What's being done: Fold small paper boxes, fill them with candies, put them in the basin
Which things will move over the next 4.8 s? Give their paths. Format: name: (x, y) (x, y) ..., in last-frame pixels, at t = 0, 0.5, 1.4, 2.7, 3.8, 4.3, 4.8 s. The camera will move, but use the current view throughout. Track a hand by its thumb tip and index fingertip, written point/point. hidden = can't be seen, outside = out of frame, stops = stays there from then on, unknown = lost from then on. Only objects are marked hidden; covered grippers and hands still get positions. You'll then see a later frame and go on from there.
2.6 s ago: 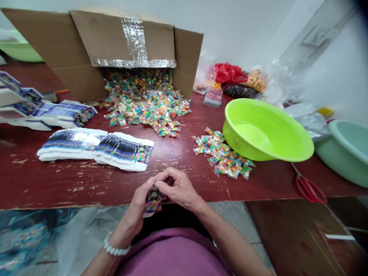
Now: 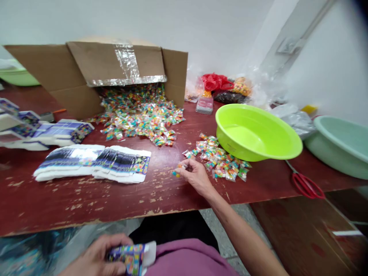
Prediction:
small purple printed paper box: (130, 258) (154, 214) (151, 219) (150, 220) (162, 205) (211, 173) (253, 145)
small purple printed paper box: hidden hidden hidden hidden hidden (141, 168) (146, 175)
small clear candy packet: (178, 170) (162, 188) hidden hidden hidden hidden hidden
left hand: (128, 264)/(134, 248) (159, 226)/(161, 207) (151, 199)/(160, 195) (149, 195)/(163, 195) (148, 189)/(156, 182) (144, 173)/(132, 170) (144, 179)/(136, 178)
right hand: (178, 169)/(181, 168) (158, 194)/(160, 189) (153, 202)/(153, 198) (150, 200)/(156, 201) (165, 212)/(160, 184) unknown

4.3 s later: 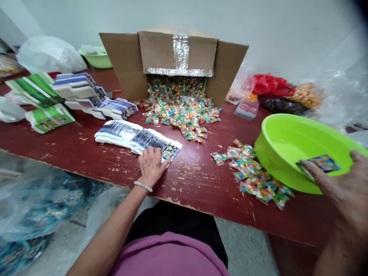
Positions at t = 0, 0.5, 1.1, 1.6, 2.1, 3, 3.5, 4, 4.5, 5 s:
small purple printed paper box: (243, 182) (309, 169) (309, 169) hidden hidden hidden hidden hidden hidden hidden
small purple printed paper box: (168, 154) (173, 162) (178, 168) (176, 178) (172, 178) (178, 198) (176, 196) (173, 197) stops
left hand: (169, 160)/(159, 153) (172, 165)/(164, 162) (182, 165)/(182, 161) (188, 194)/(189, 180) (186, 190)/(187, 179) (179, 186)/(182, 181) (176, 177)/(186, 184) (173, 177)/(182, 182) (171, 173)/(185, 186) (172, 173)/(182, 189)

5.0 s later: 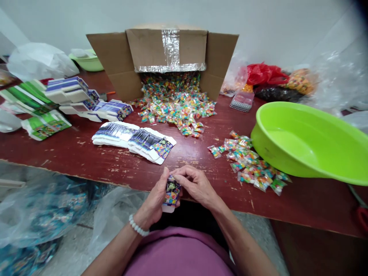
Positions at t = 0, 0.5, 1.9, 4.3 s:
small purple printed paper box: (171, 192) (172, 182) (179, 193) (308, 158)
left hand: (169, 168)/(180, 183) (175, 171)/(174, 167) (180, 175)/(187, 178) (159, 147)/(152, 146)
right hand: (174, 179)/(172, 181) (212, 151)/(214, 148) (186, 177)/(181, 177) (255, 152)/(285, 133)

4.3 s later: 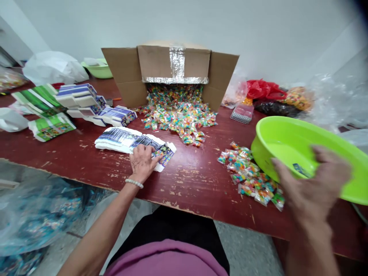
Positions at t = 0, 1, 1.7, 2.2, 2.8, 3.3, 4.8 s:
small purple printed paper box: (163, 156) (175, 189) (176, 204) (178, 190) (180, 205) (179, 204) (177, 191)
left hand: (160, 154)/(153, 153) (188, 201)/(187, 196) (189, 227)/(187, 217) (186, 199)/(185, 190) (181, 195)/(180, 187) (179, 188)/(180, 183) (183, 188)/(176, 174)
right hand: (255, 164)/(284, 148) (176, 192)/(178, 175) (181, 209)/(181, 202) (186, 187)/(184, 190) (185, 186)/(186, 187) (187, 187)/(187, 189) (227, 178)/(232, 171)

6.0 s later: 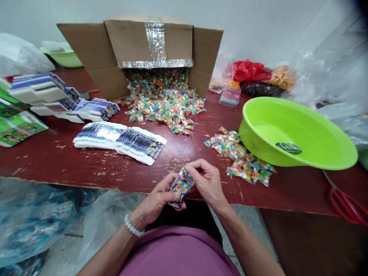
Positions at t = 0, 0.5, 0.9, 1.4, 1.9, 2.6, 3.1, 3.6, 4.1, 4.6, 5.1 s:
small purple printed paper box: (180, 189) (179, 186) (172, 192) (171, 195) (173, 194) (171, 194) (170, 189) (283, 135) (290, 146) stops
small purple printed paper box: hidden hidden hidden hidden hidden hidden hidden (152, 151) (156, 153) (154, 154) (157, 181)
flat purple printed paper box: hidden hidden hidden hidden hidden hidden hidden hidden hidden (165, 161) (167, 154)
left hand: (181, 194)/(184, 181) (183, 186)/(184, 174) (172, 174)/(179, 178) (170, 170)/(184, 184) (172, 173)/(181, 172) (171, 173)/(180, 171) (165, 168)/(177, 169) (154, 155)/(143, 150) (153, 154)/(152, 158) (147, 157)/(149, 159) (166, 199)/(170, 193)
right hand: (188, 165)/(188, 168) (185, 168)/(183, 171) (180, 180)/(179, 168) (177, 183)/(172, 183) (173, 179)/(176, 180) (173, 182)/(174, 183) (168, 199)/(164, 169) (256, 138)/(303, 112) (165, 150)/(171, 142) (165, 147)/(168, 142) (157, 174)/(158, 158)

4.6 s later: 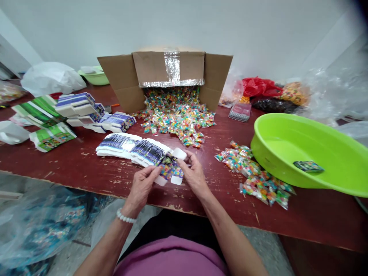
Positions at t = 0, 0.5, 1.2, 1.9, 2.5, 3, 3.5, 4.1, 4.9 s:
small purple printed paper box: (168, 166) (172, 194) (182, 196) (182, 199) (184, 202) (185, 202) (182, 204) (177, 192) (177, 193)
small clear candy packet: hidden hidden hidden hidden hidden hidden hidden (244, 185) (202, 180)
left hand: (162, 169)/(163, 171) (182, 214)/(184, 207) (187, 194)/(180, 176) (184, 190)/(176, 175) (184, 182)/(188, 176) (186, 184)/(187, 176) (187, 186)/(185, 176) (182, 186)/(174, 172) (178, 191)/(169, 183)
right hand: (179, 160)/(181, 155) (173, 188)/(173, 171) (186, 183)/(188, 173) (188, 185)/(187, 180) (191, 184)/(191, 187) (192, 186)/(192, 189) (189, 192)/(190, 195) (246, 196)/(241, 181) (197, 183)/(201, 179)

